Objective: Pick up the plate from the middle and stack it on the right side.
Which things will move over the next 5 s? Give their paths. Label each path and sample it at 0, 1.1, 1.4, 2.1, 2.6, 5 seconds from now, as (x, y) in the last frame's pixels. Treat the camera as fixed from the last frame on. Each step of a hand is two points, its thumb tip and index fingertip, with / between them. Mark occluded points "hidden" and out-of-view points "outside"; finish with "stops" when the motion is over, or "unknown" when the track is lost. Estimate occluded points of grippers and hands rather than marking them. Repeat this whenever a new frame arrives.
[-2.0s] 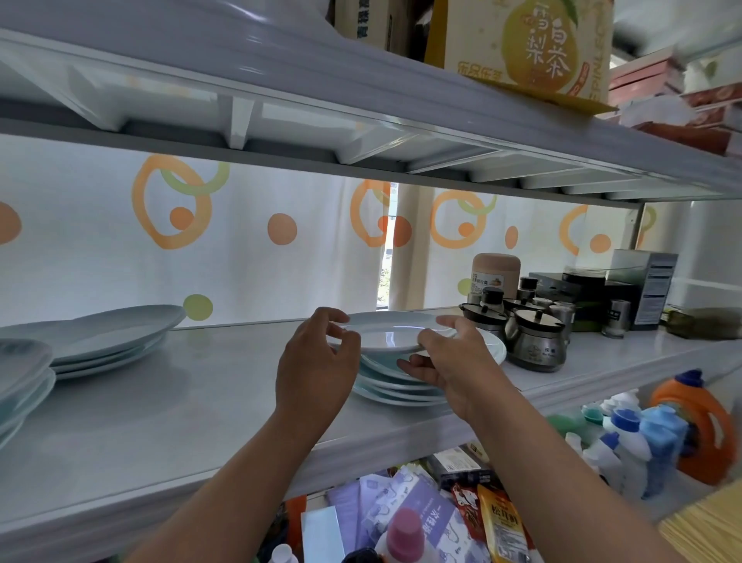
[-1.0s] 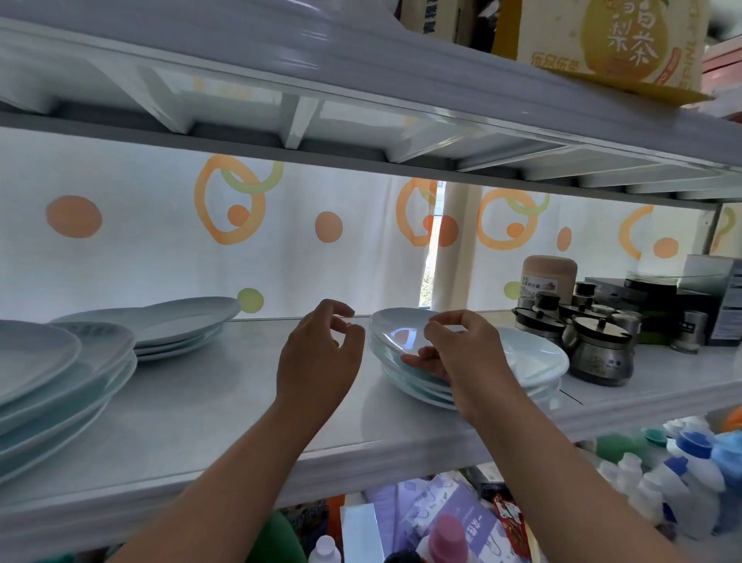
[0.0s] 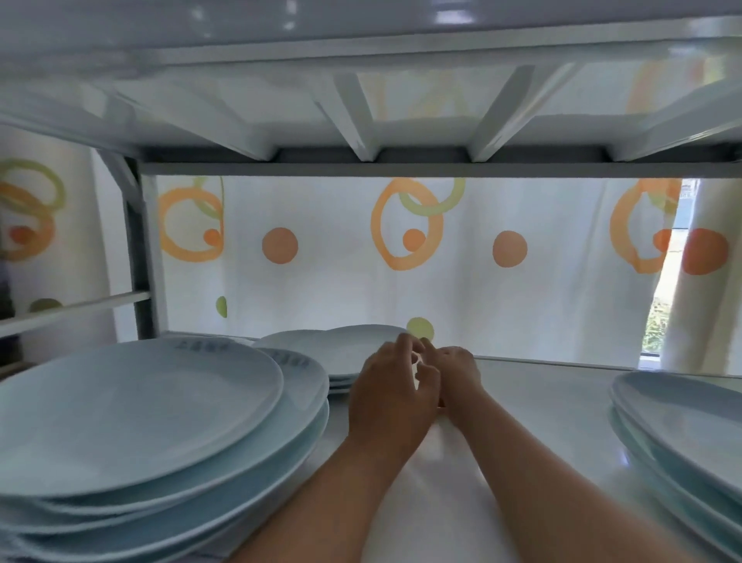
small pale blue plate: (357, 346) (380, 329) (431, 311) outside outside (613, 388)
left hand: (426, 356)/(423, 344) (426, 356)/(421, 344) (434, 346)/(431, 328) (717, 408)/(709, 370) outside (417, 347)/(413, 330)
right hand: (415, 338)/(417, 364) (424, 340)/(432, 336) (475, 326)/(493, 307) outside outside unknown

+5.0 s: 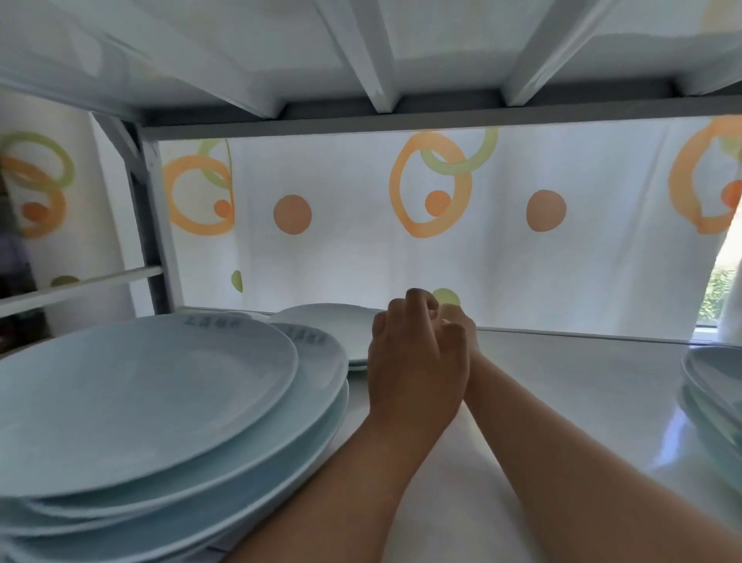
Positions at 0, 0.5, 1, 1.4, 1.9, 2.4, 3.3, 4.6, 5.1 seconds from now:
small pale blue plate: (339, 327) (343, 328) (349, 328) (354, 325) (467, 276) outside outside outside outside
left hand: (447, 320)/(441, 302) (431, 315)/(426, 298) (435, 317)/(428, 304) (446, 314)/(443, 303) (461, 317)/(455, 305) (594, 299)/(558, 280) outside/(724, 342) (482, 331)/(477, 327) (444, 330)/(439, 318)

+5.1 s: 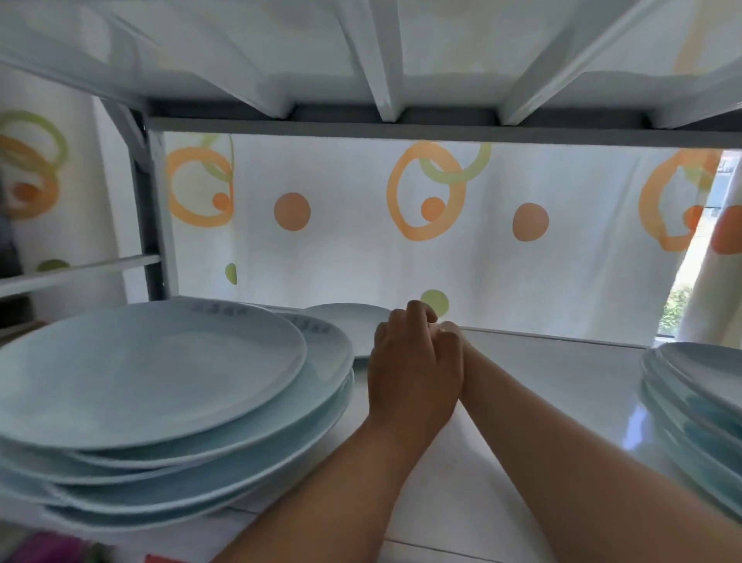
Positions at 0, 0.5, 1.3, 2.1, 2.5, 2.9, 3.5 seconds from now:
small pale blue plate: (350, 325) (349, 326) (462, 301) outside outside outside outside
left hand: (441, 324)/(437, 314) (427, 323)/(422, 314) (446, 324)/(440, 317) (712, 349)/(688, 316) outside outside/(732, 352) (705, 383)/(678, 353)

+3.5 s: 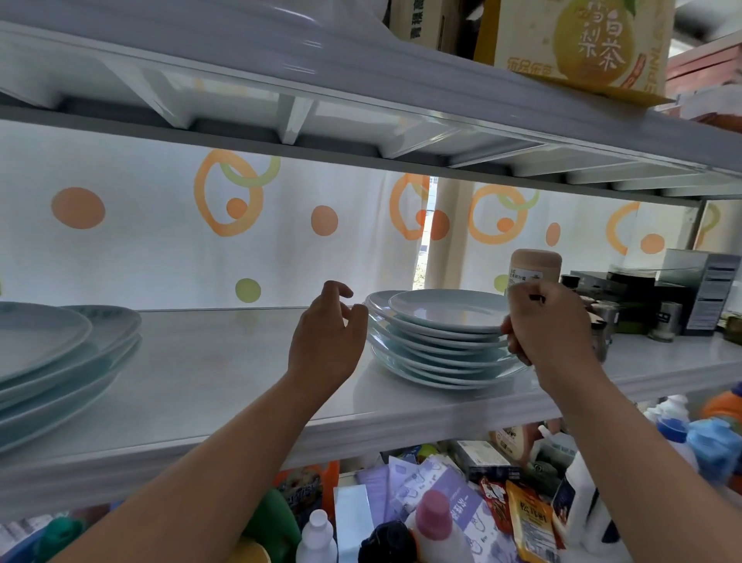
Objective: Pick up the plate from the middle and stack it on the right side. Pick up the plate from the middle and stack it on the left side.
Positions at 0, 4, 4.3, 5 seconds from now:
pale blue plate with lettering: hidden (248, 321) (241, 291) (255, 267)
left hand: (357, 300)/(352, 289) (192, 295)/(201, 296) (184, 289)/(178, 277) (221, 299)/(225, 283)
right hand: (515, 289)/(505, 288) (232, 352)/(250, 333) (280, 325)/(276, 307) (316, 265)/(295, 267)

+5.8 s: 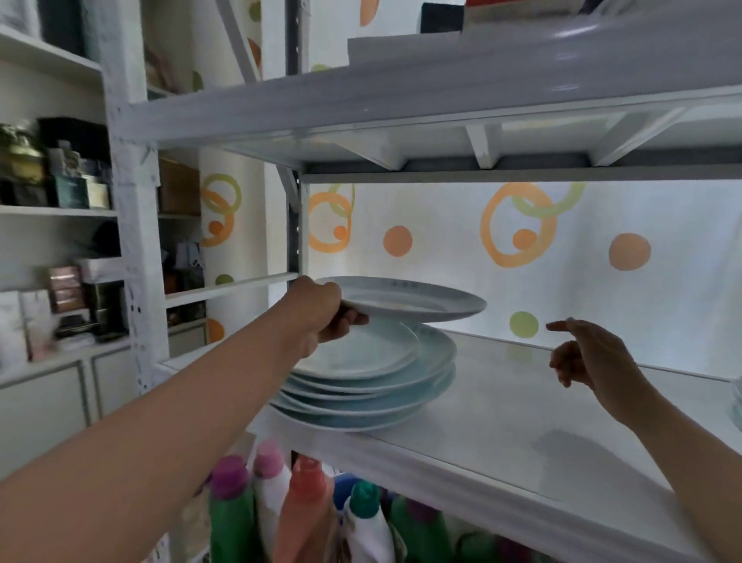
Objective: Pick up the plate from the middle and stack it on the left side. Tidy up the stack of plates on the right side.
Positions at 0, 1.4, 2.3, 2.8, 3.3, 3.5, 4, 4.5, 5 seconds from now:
pale blue plate with lettering: (397, 298) (438, 322) stops
stack of small pale blue plates: (736, 404) (736, 404) (736, 404) (736, 404) outside outside outside outside outside
left hand: (331, 302)/(350, 300) (439, 318)/(438, 321) outside outside (732, 364)/(739, 354) (737, 363)/(738, 352) outside outside (729, 354)/(727, 357)
right hand: (570, 320)/(546, 328) (516, 316)/(489, 315) outside outside outside outside outside outside outside

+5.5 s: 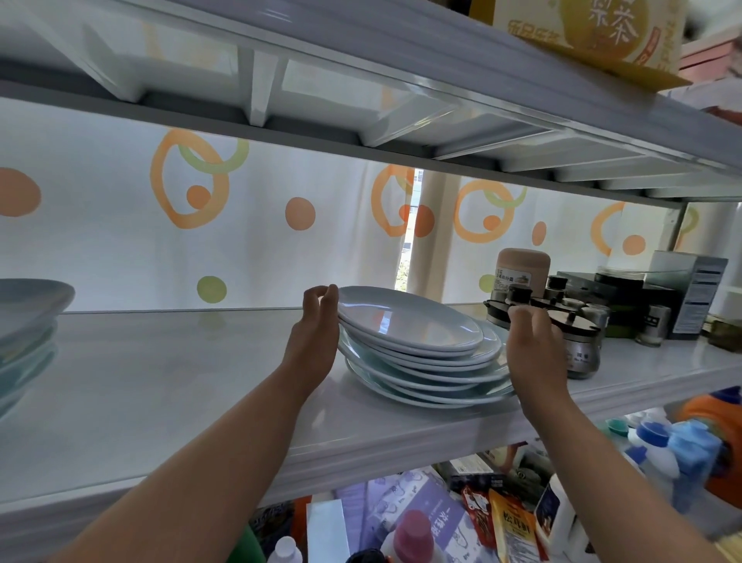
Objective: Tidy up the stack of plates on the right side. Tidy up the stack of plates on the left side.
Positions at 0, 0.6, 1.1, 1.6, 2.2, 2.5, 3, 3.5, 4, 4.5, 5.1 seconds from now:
small pale blue plate: (408, 318) (419, 323) (421, 327) (422, 331) (435, 338) (430, 339) (421, 338) (420, 335) (431, 343) hidden hidden
stack of small pale blue plates: (423, 376) (425, 376) (422, 377) (421, 380) (428, 383) (423, 384) (418, 383) (417, 382) (442, 389) (442, 389) hidden
left hand: (329, 284)/(334, 291) (340, 293)/(346, 302) (346, 295)/(353, 307) (324, 296)/(333, 307) (347, 301)/(356, 300) (349, 303)/(352, 313) (358, 320)/(347, 340) (362, 312)/(363, 336) (242, 290)/(253, 290) outside outside
right hand: (517, 314)/(506, 307) (493, 314)/(488, 307) (494, 313)/(477, 311) (525, 325)/(511, 333) (534, 334)/(516, 335) (530, 343)/(515, 342) (504, 342)/(493, 337) (491, 332)/(488, 323) (313, 302)/(328, 273) (10, 249)/(14, 234) (16, 297)/(49, 278)

